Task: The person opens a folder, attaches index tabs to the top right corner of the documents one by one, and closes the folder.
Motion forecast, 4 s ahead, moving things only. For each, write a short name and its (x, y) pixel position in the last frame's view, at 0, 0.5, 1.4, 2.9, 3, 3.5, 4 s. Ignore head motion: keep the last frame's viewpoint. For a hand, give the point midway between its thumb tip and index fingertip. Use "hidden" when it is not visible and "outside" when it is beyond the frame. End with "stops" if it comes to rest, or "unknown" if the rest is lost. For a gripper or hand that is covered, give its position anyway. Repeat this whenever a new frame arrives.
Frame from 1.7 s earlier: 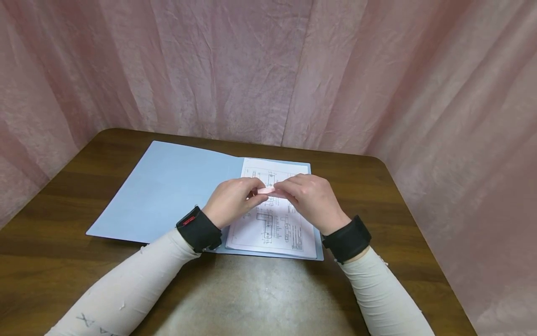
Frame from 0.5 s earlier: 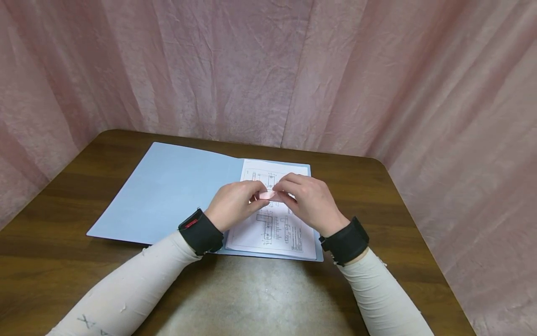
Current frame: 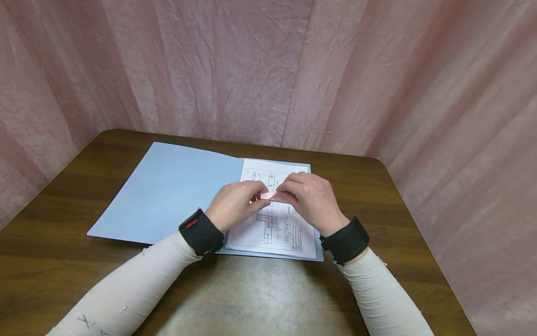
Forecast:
single pink index tab: hidden hidden (274, 190) (274, 192) (274, 192) (274, 188) (281, 178)
left hand: (266, 201) (266, 202) (263, 198) (265, 201) (265, 201) (263, 201) (257, 209)
right hand: (274, 195) (275, 195) (278, 187) (278, 189) (279, 188) (279, 186) (285, 181)

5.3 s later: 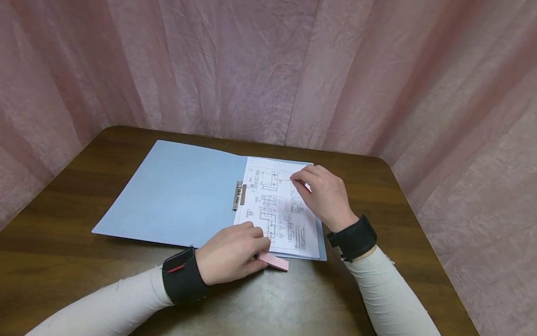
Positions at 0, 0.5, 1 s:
left hand: (260, 261) (253, 262) (252, 223)

